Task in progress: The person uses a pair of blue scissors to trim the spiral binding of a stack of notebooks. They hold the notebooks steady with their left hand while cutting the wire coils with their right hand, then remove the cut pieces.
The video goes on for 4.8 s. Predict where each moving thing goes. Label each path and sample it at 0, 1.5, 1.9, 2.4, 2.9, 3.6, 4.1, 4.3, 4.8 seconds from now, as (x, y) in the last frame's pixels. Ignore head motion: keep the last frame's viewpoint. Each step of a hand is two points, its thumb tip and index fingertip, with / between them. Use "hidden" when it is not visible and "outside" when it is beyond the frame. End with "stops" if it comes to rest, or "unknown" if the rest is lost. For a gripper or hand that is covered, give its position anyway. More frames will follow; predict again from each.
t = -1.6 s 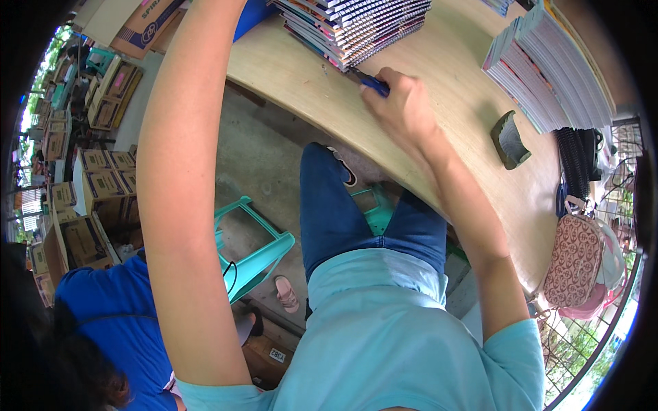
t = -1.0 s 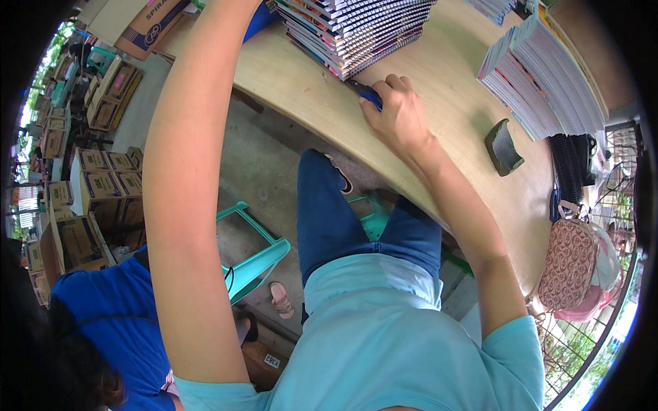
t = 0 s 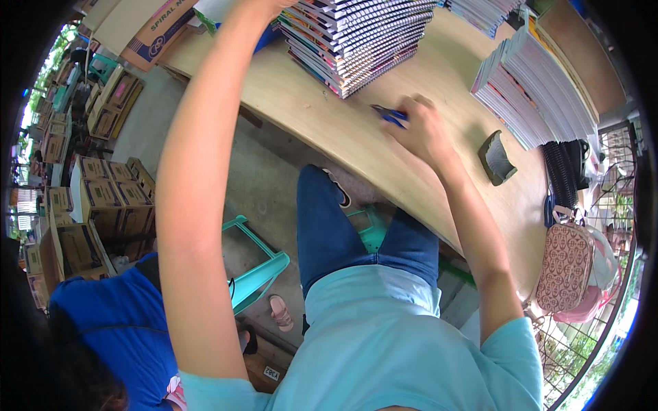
blue-handled wire cutters: (392, 115) (447, 143) (447, 143) (447, 143) (447, 143) (414, 121) (370, 125) (367, 126) (363, 124)
stack of colorful spiral notebooks: (355, 41) (395, 34) (382, 22) (364, 25) (349, 29) stops
left hand: outside (310, 27)/(336, 45) (279, 51)/(347, 59) (237, 18)/(263, 0) (235, 40)/(248, 25) (350, 115)/(322, 116) (335, 121)/(322, 113) stops
right hand: (392, 126)/(404, 114) (460, 58)/(433, 53) (431, 29)/(412, 33) (478, 14)/(434, 6) (454, 30)/(456, 21) (405, 138)/(421, 117) (364, 142)/(382, 122) (361, 140)/(382, 121) (359, 138)/(377, 121)

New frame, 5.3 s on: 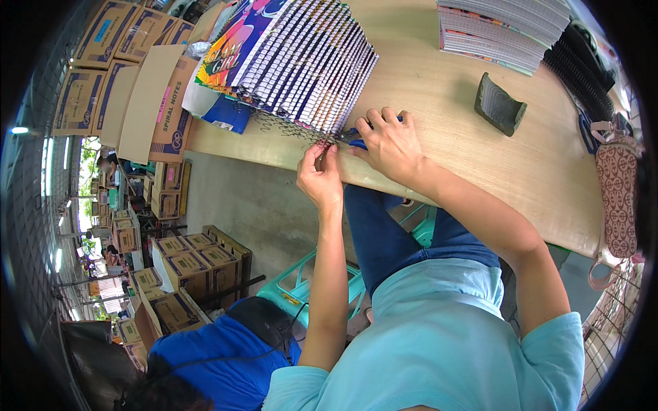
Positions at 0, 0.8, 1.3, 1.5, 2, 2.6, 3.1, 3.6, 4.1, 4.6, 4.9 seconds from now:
blue-handled wire cutters: (356, 139) (351, 134) (349, 133) (353, 136) (347, 135) (351, 130) (342, 133) (343, 127) (340, 128) (332, 124) (333, 126)
bunch of black wire coil offcuts: (324, 152) (318, 148) (318, 146) (318, 149) (317, 146) (314, 145) (310, 145) (301, 157) (302, 149) stops
left hand: (330, 147)/(321, 145) (330, 141)/(323, 138) (328, 142)/(320, 137) (327, 144)/(319, 139) (325, 143)/(316, 136) (321, 141)/(313, 135) (316, 141)/(309, 134) (303, 147)/(307, 142) (307, 131)/(302, 135) stops
right hand: (354, 151)/(365, 127) (357, 146)/(368, 126) (350, 144)/(364, 124) (355, 147)/(370, 128) (350, 148)/(365, 127) (352, 143)/(369, 123) (343, 143)/(358, 124) (342, 141)/(357, 118) (341, 142)/(359, 121) (332, 137)/(350, 115) (333, 139)/(350, 118)

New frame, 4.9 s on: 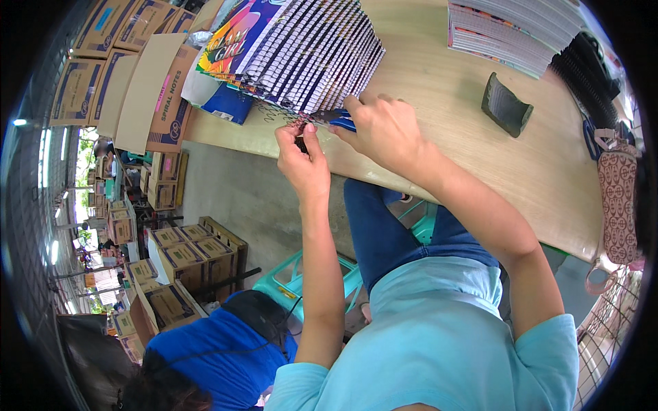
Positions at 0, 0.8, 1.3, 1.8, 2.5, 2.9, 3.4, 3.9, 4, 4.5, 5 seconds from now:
blue-handled wire cutters: (339, 118) (345, 115) (339, 115) (391, 112) (348, 105) (329, 114) (345, 104) (340, 102) (339, 99) (326, 100) (325, 104)
bunch of black wire coil offcuts: (301, 142) (299, 142) (298, 138) (192, 86) hidden hidden hidden hidden hidden hidden hidden
bunch of black wire coil offcuts: hidden hidden hidden hidden hidden hidden (296, 117) (289, 114) (288, 116) (284, 112) (280, 119)
left hand: (308, 124)/(302, 129) (305, 124)/(303, 128) (301, 121)/(305, 125) (196, 78)/(199, 84) (295, 123)/(284, 116) (295, 122)/(286, 118) (299, 119)/(291, 115) (295, 113)/(290, 110) (295, 114)/(289, 111) (290, 108)/(288, 107) (284, 118)/(278, 113)
right hand: (338, 132)/(357, 111) (341, 129)/(362, 107) (338, 125)/(358, 108) (382, 126)/(397, 108) (343, 123)/(356, 91) (329, 130)/(339, 97) (338, 122)/(353, 96) (334, 121)/(350, 93) (334, 117)/(351, 88) (326, 117)/(343, 89) (323, 120)/(341, 92)

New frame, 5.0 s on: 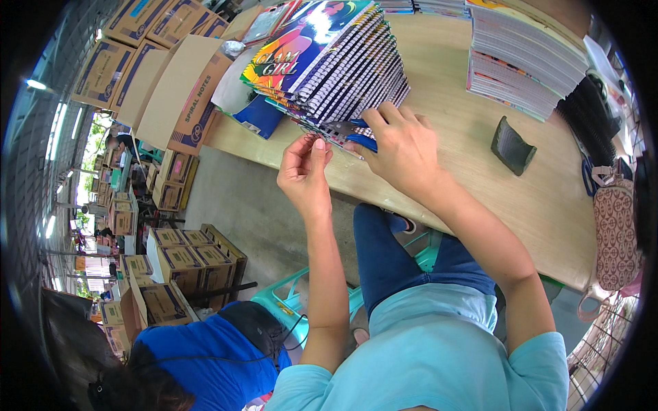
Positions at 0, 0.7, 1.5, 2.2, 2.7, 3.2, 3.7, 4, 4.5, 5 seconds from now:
blue-handled wire cutters: (356, 133) (354, 128) (344, 117) (343, 112) (350, 108) (332, 105) (341, 98) (334, 100) (433, 109) (365, 110)
bunch of black wire coil offcuts: (313, 140) (303, 134) (301, 121) (302, 114) (294, 120) (296, 107) (296, 105) (295, 106) (218, 84) hidden
left hand: (317, 140)/(311, 134) (309, 137)/(299, 129) (305, 124)/(295, 116) (306, 118)/(300, 112) (296, 123)/(292, 117) (300, 111)/(287, 97) (297, 108)/(290, 98) (299, 108)/(292, 99) (216, 82)/(211, 81) (333, 59)/(334, 31)
right hand: (353, 147)/(371, 124) (351, 142)/(371, 120) (342, 133)/(363, 108) (344, 131)/(365, 106) (347, 125)/(369, 102) (335, 126)/(356, 104) (342, 117)/(361, 86) (337, 121)/(358, 99) (427, 116)/(416, 101) (358, 131)/(367, 96)

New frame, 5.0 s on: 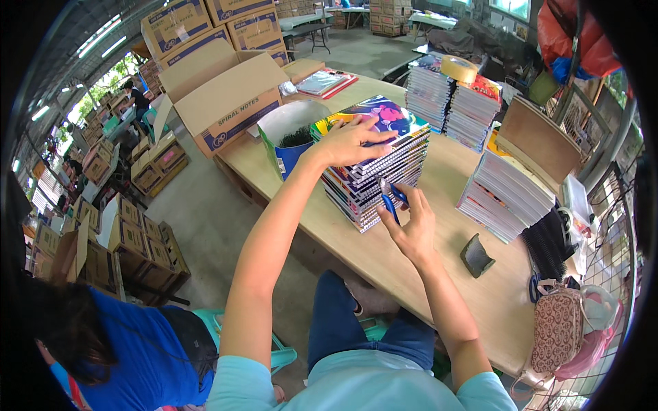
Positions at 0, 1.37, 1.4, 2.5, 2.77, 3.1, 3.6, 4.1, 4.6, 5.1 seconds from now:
blue-handled wire cutters: (391, 198) (383, 203) (382, 205) (587, 208) (402, 206) (380, 205) (375, 221) (370, 224) (365, 216) (372, 218)
left hand: (386, 153)/(394, 133) (380, 165)/(389, 137) unknown
right hand: (380, 210)/(396, 190) (374, 210)/(386, 200) (373, 212)/(386, 200) (594, 204)/(598, 189) (395, 218)/(409, 195) (373, 217)/(388, 196) (369, 210)/(366, 210) (365, 216)/(363, 214) (364, 223)/(361, 220) (367, 225)/(377, 215)

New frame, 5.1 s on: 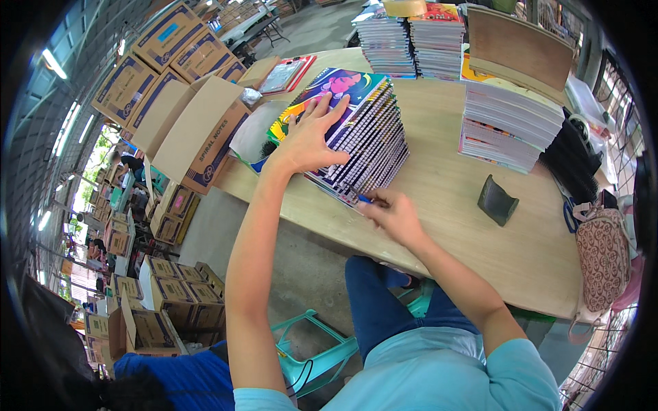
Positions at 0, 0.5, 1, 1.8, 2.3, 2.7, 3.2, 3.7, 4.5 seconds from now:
blue-handled wire cutters: (365, 199) (367, 202) (372, 221) (375, 210) (376, 211) (381, 224) (384, 212) stops
right hand: (361, 209)/(369, 193) (363, 211)/(367, 203) (363, 212)/(363, 211) (370, 219)/(381, 199) (371, 221)/(380, 204) (374, 213)/(373, 218) (378, 220)/(383, 207) (378, 224)/(383, 210) (378, 216)/(382, 209)

